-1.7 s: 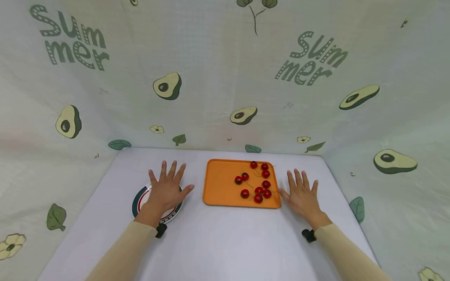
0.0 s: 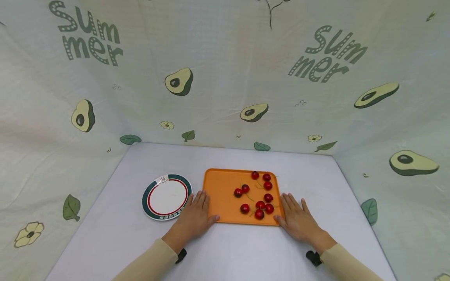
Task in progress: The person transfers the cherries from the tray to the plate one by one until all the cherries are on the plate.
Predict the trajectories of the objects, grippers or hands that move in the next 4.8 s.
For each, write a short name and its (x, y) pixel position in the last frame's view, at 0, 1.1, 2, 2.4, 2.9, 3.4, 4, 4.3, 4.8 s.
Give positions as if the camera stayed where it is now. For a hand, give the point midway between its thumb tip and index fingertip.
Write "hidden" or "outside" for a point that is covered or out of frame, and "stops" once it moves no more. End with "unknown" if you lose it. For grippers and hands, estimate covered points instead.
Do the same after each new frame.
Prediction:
left hand: (214, 209) (153, 186) (148, 192) stops

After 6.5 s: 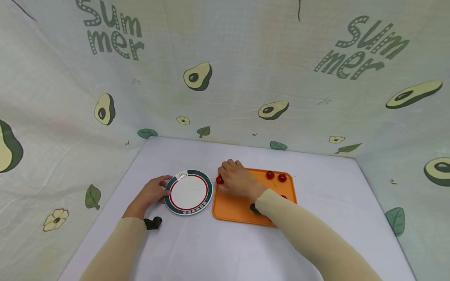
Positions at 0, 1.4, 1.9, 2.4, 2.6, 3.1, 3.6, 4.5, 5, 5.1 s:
red cherry: (219, 180) (203, 188) stops
red cherry: (282, 178) (282, 178) (282, 178) (282, 178) (282, 178) (282, 178) (282, 177) (281, 176) (262, 173) (257, 173)
right hand: (220, 182) (204, 188) (217, 181) (247, 177) (262, 176) (283, 178) (287, 181) (285, 179) (265, 175) (260, 175)

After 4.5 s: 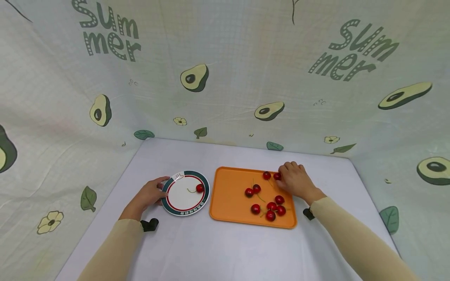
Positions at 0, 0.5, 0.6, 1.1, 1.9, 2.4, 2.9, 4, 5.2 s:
red cherry: (277, 176) (258, 173) (253, 173) (224, 176) (202, 178) (197, 183) stops
right hand: (281, 179) (261, 176) (256, 175) (226, 177) (203, 180) (199, 184) (205, 182) (273, 189) (287, 197)

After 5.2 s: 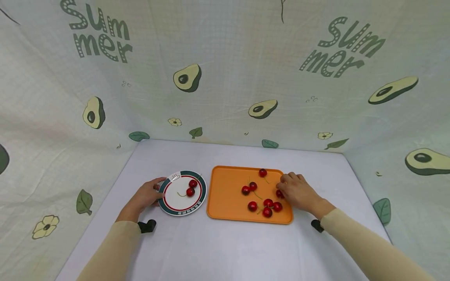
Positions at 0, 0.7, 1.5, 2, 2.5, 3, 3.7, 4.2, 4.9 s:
red cherry: (279, 194) (279, 193) (280, 191) (279, 184) (256, 177) (220, 180) (198, 186) (195, 189) (195, 189)
right hand: (282, 193) (281, 197) (284, 195) (283, 187) (258, 179) (222, 181) (199, 187) (212, 184) (276, 194)

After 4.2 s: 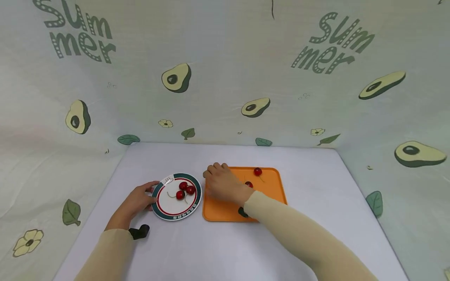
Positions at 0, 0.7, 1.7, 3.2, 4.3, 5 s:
red cherry: (273, 204) (273, 204) (271, 199) (241, 178) (194, 191) (191, 194)
right hand: (207, 185) (271, 192) (274, 202) (244, 180) (195, 193) (192, 194)

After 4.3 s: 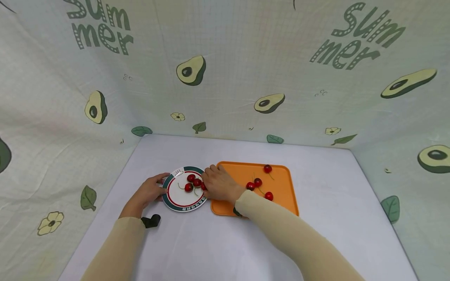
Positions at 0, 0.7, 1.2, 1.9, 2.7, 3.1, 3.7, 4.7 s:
right hand: (205, 187) (202, 188) (199, 191) (211, 185) (263, 183) (274, 193) (272, 200) (278, 196)

